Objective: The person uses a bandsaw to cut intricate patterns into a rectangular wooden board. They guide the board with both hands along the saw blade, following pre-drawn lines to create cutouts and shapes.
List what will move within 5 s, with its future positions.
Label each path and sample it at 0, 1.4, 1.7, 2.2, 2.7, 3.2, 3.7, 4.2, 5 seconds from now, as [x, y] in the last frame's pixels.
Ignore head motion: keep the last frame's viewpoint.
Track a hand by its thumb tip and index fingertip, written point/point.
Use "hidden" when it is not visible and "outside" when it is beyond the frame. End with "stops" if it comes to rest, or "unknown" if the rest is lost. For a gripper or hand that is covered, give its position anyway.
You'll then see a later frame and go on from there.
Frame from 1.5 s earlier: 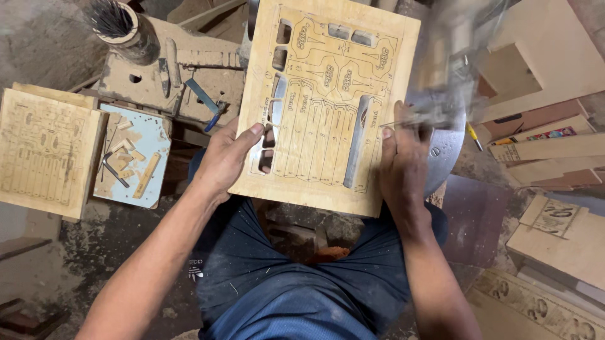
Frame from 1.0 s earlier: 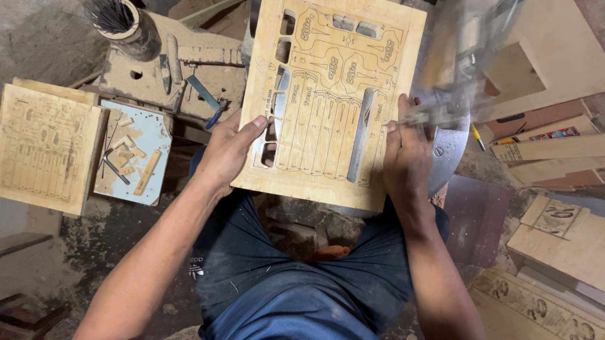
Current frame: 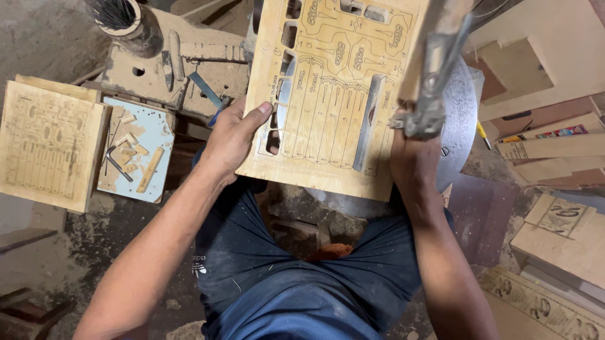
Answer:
patterned wooden board with cutouts: [336, 83] [345, 75] [346, 72] [349, 63] [347, 58] [346, 53] [346, 52] [348, 48] [331, 60]
left hand: [268, 105]/[280, 101] [276, 94]/[285, 84] [277, 89]/[286, 80] [278, 82]/[287, 77] [282, 81]/[289, 75] [280, 73]/[291, 68] [280, 71]/[289, 67] [280, 67]/[290, 66] [254, 86]/[228, 53]
right hand: [405, 113]/[417, 89] [411, 101]/[420, 75] [421, 109]/[444, 72] [414, 93]/[426, 66] [407, 137]/[414, 112] [406, 131]/[419, 102] [406, 130]/[424, 105] [405, 126]/[417, 113] [395, 152]/[403, 136]

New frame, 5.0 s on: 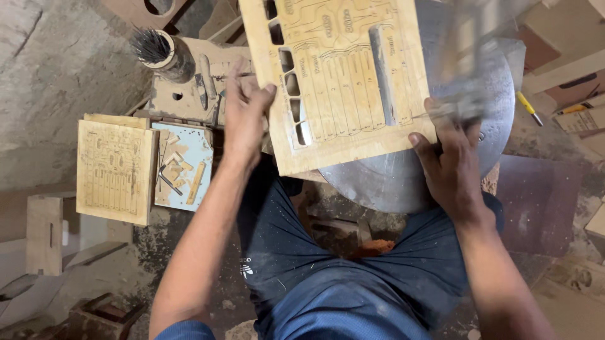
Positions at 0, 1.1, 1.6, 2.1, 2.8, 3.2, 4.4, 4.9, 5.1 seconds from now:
patterned wooden board with cutouts: [337, 57] [308, 115] [311, 136] [317, 141] [326, 158] [342, 173] [375, 190] [393, 191] [401, 186]
left hand: [269, 94]/[243, 67] [237, 85]/[227, 81] [232, 112]/[241, 113] [232, 122]/[242, 119] [366, 87]/[377, 51] [411, 114]/[432, 93] [401, 101]/[413, 67] [402, 98]/[409, 63] [403, 96]/[407, 60]
right hand: [413, 138]/[420, 121] [411, 148]/[433, 119] [414, 148]/[427, 117] [418, 143]/[431, 114] [423, 139]/[428, 114] [427, 165]/[443, 139] [476, 162]/[485, 148] [520, 112]/[512, 104] [510, 122]/[499, 114]

